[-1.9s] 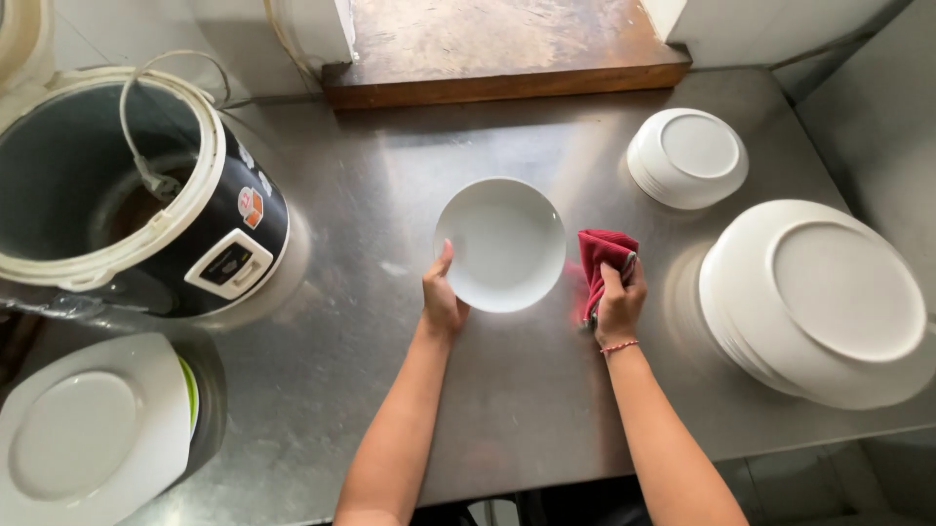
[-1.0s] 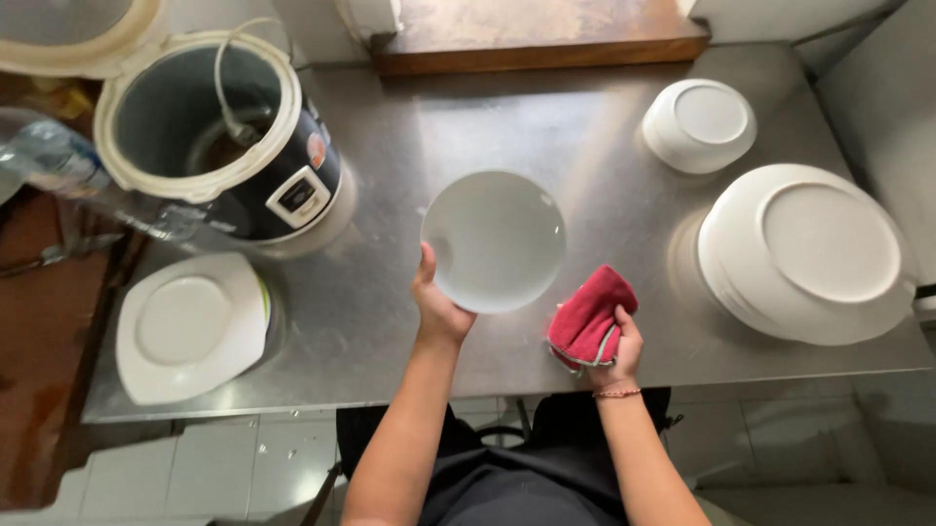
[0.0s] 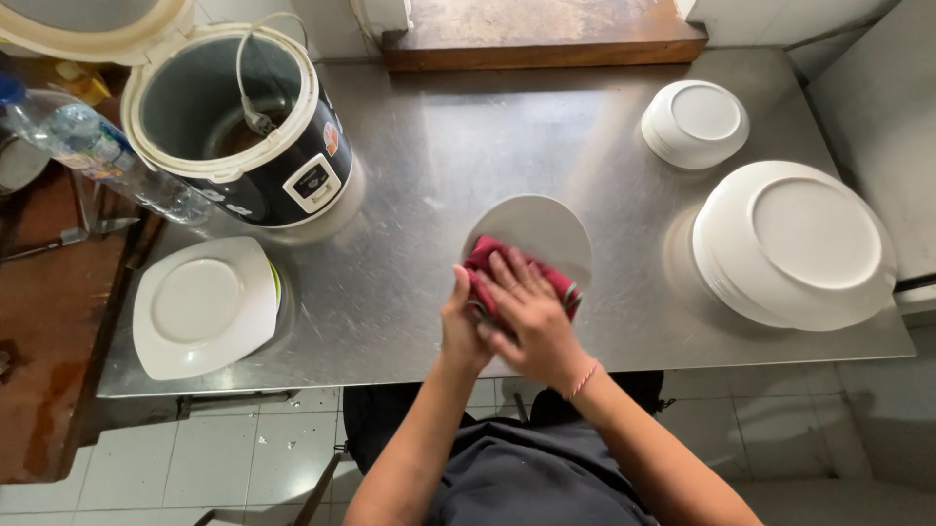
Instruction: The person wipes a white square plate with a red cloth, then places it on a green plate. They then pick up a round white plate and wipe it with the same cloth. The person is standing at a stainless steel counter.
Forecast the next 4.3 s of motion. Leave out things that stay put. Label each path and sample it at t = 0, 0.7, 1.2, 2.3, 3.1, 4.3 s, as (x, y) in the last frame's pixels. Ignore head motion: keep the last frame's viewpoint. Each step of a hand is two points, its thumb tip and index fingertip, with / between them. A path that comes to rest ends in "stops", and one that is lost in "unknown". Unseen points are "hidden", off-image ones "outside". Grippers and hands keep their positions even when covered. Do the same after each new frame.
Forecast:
small round white plate: (526, 263) (494, 247) (506, 264) (539, 285) (493, 275) (542, 283)
red cloth: (519, 278) (537, 248) (534, 247) (549, 243) (518, 296) (583, 249)
left hand: (453, 259)/(506, 244) (418, 251)/(468, 228) (432, 256)/(484, 238) (464, 262)/(516, 253) (408, 268)/(471, 251) (467, 276)/(531, 263)
right hand: (476, 328)/(473, 278) (536, 280)/(535, 244) (525, 282)/(527, 240) (508, 273)/(516, 228) (523, 331)/(512, 305) (551, 271)/(546, 233)

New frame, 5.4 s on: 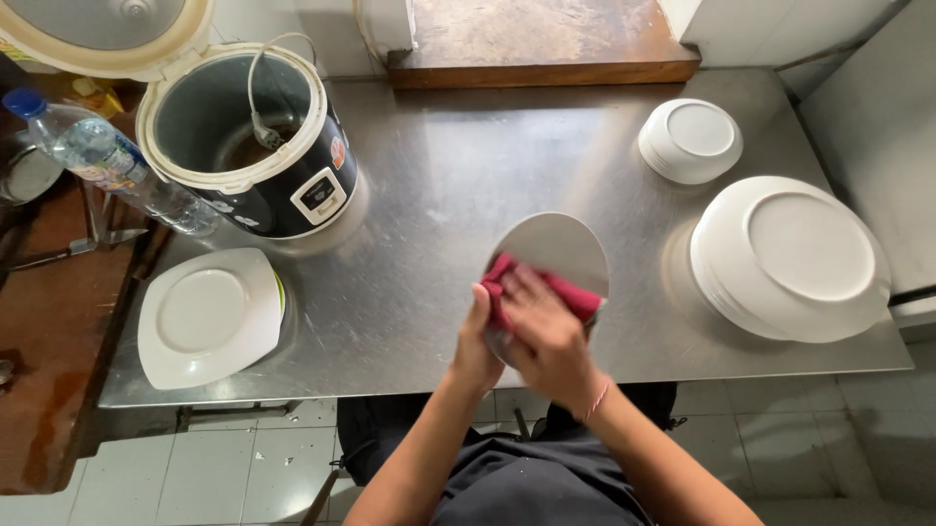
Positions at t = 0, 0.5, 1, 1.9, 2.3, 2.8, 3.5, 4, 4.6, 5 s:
small round white plate: (546, 288) (546, 290) (543, 285) (544, 308) (525, 295) (518, 300) (548, 310) (551, 311) (535, 301) (535, 317)
red cloth: (535, 291) (542, 293) (541, 285) (574, 269) (570, 278) (558, 286) (550, 289) (559, 282) (524, 316) (562, 272)
left hand: (475, 281)/(523, 265) (472, 281)/(525, 268) (461, 269)/(517, 256) (484, 291)/(535, 276) (456, 286)/(509, 272) (441, 285)/(503, 270) (475, 289)/(525, 274) (480, 291)/(530, 275) (461, 290)/(512, 281) (468, 298)/(523, 287)
right hand: (501, 330)/(493, 300) (508, 333)/(492, 309) (507, 319)/(485, 292) (554, 279)/(562, 250) (568, 282)/(572, 256) (557, 297)/(553, 279) (525, 299)/(512, 284) (533, 289)/(525, 275) (488, 333)/(482, 316) (542, 271)/(544, 258)

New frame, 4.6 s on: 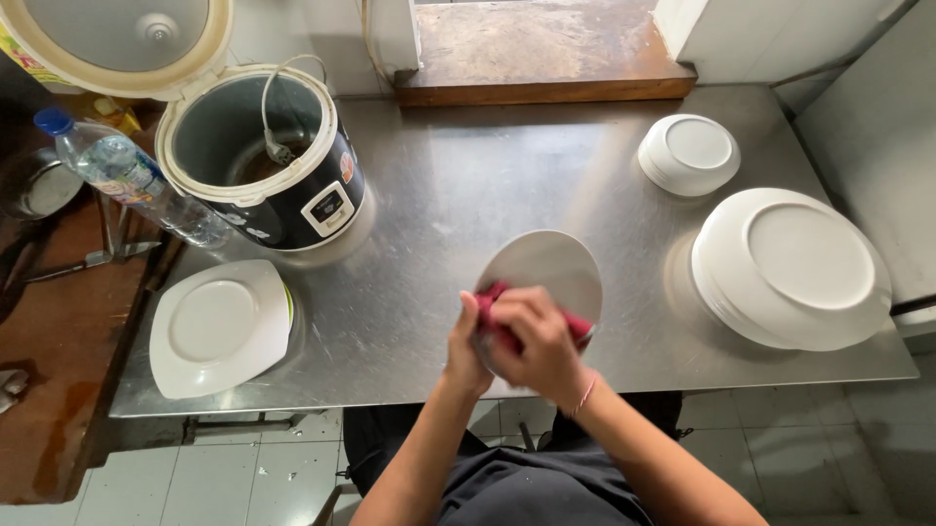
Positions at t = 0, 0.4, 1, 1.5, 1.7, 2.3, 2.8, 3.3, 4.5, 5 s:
small round white plate: (538, 304) (538, 319) (538, 307) (544, 314) (553, 317) (514, 290) (517, 289) (552, 312) (535, 313) (535, 318)
red cloth: (526, 317) (563, 273) (514, 336) (524, 330) (548, 286) (547, 338) (554, 337) (600, 277) (529, 300) (558, 294)
left hand: (465, 294)/(515, 284) (471, 300)/(526, 290) (446, 302)/(517, 288) (447, 313)/(516, 303) (462, 296)/(544, 289) (444, 279)/(482, 268) (446, 285)/(484, 270) (490, 294)/(532, 285) (446, 301)/(508, 286) (466, 305)/(517, 289)
right hand: (491, 334)/(486, 317) (544, 273)/(545, 260) (488, 352)/(481, 340) (491, 345)/(486, 335) (523, 292)/(520, 277) (524, 356)/(521, 348) (535, 353)/(529, 347) (598, 278)/(595, 264) (496, 321)/(488, 301) (525, 299)/(520, 285)

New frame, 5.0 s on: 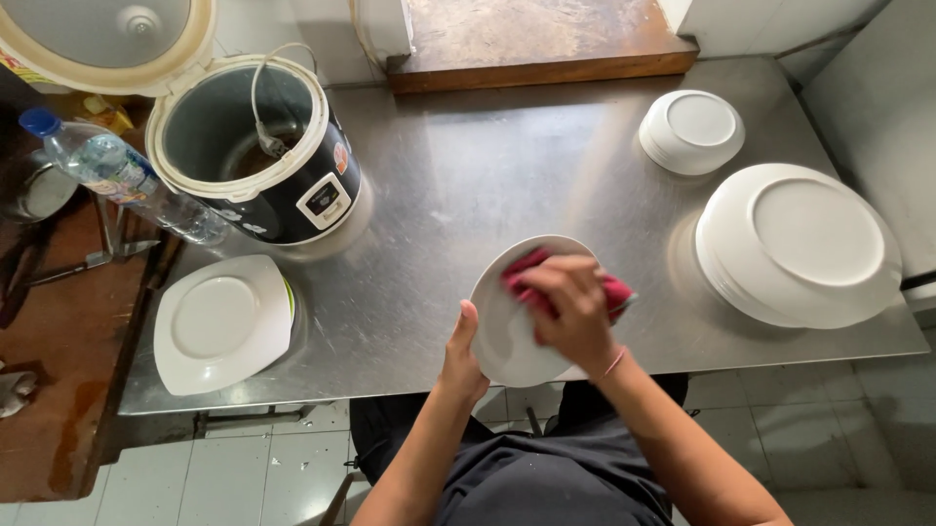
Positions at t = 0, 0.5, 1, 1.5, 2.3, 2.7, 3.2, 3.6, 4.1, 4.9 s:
small round white plate: (537, 310) (531, 304) (502, 294) (531, 299) (523, 302) (519, 303) (543, 308) (535, 320) (509, 305) (511, 287)
red cloth: (559, 285) (572, 277) (548, 337) (540, 341) (569, 287) (550, 342) (532, 324) (578, 270) (585, 285) (549, 336)
left hand: (466, 299)/(517, 281) (478, 294)/(511, 279) (443, 290)/(468, 276) (466, 293)/(502, 285) (460, 296)/(492, 284) (467, 300)/(487, 289) (473, 310)/(520, 282) (492, 310)/(525, 287) (471, 314)/(468, 293) (453, 279)/(482, 271)
right hand: (525, 291)/(520, 277) (555, 279)/(559, 262) (542, 355)/(539, 346) (515, 362)/(508, 349) (567, 294)/(566, 274) (531, 360)/(520, 358) (494, 350)/(491, 335) (577, 265)/(579, 243) (570, 274)/(575, 249) (523, 358)/(507, 352)

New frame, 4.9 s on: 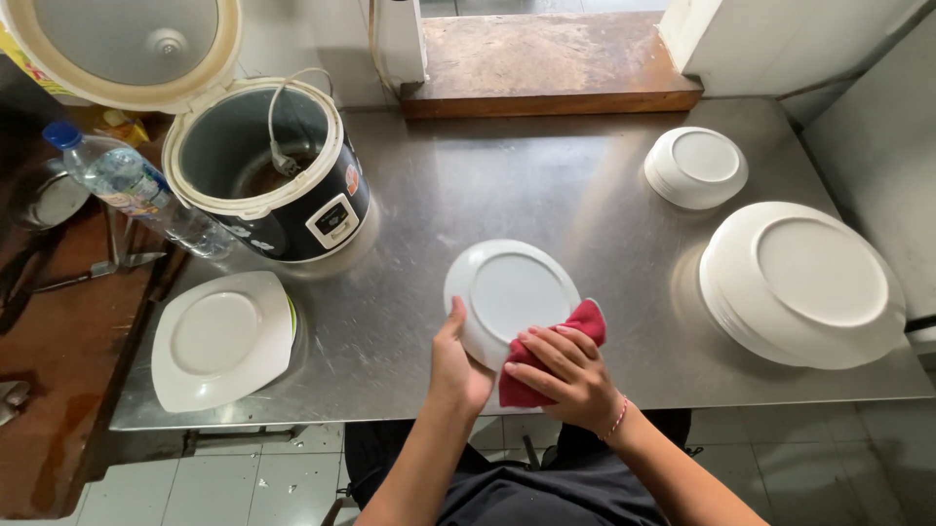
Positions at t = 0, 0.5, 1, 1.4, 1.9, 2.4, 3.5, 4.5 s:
small round white plate: (512, 305) (531, 319) (528, 328) (522, 320) (517, 320) (523, 327) (522, 313) (526, 302)
red cloth: (548, 355) (549, 325) (558, 309) (535, 307) (555, 275) (565, 281) (511, 321) (555, 236)
left hand: (455, 296)/(483, 289) (480, 302)/(514, 298) (481, 317)/(521, 324) (468, 304)/(512, 315) (455, 304)/(514, 327) (459, 311)/(514, 350) (445, 287)/(497, 320) (469, 314)/(523, 306)
right hand: (523, 377)/(506, 370) (521, 358)/(521, 308) (533, 330)/(525, 299) (501, 332)/(494, 304) (538, 295)/(533, 263) (559, 288)/(557, 256) (482, 357)/(474, 316) (555, 242)/(545, 213)

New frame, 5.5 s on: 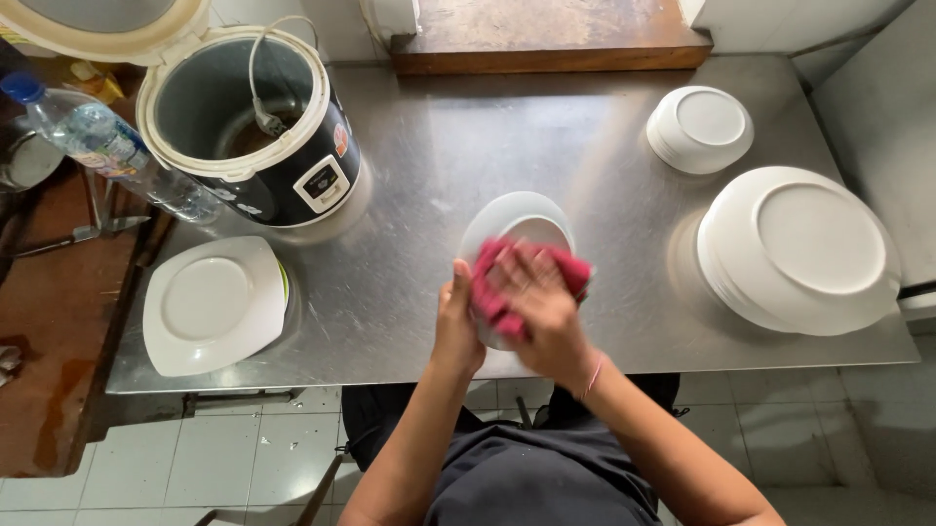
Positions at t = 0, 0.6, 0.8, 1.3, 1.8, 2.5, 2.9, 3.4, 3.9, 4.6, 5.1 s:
small round white plate: (518, 269) (507, 271) (505, 267) (505, 249) (514, 261) (507, 268) (523, 270) (539, 290) (542, 296) (520, 304) (505, 285)
red cloth: (519, 283) (535, 307) (560, 263) (533, 312) (520, 306) (506, 324) (512, 293) (530, 276) (541, 271) (547, 247) (574, 269)
left hand: (455, 244)/(508, 280) (425, 260)/(471, 251) (423, 255)/(466, 243) (417, 247)/(481, 244) (442, 272)/(512, 256) (393, 281)/(489, 255) (415, 295)/(506, 270) (516, 315)/(545, 319) (512, 308)/(531, 333) (482, 291)/(504, 316) (444, 284)/(475, 260)
right hand: (493, 322)/(488, 279) (526, 353)/(507, 304) (561, 284)/(558, 243) (501, 361)/(492, 319) (490, 345)/(481, 307) (475, 369)/(466, 337) (481, 343)/(471, 301) (500, 331)/(494, 259) (506, 308)/(500, 261) (546, 271)/(524, 227) (568, 285)/(568, 238)

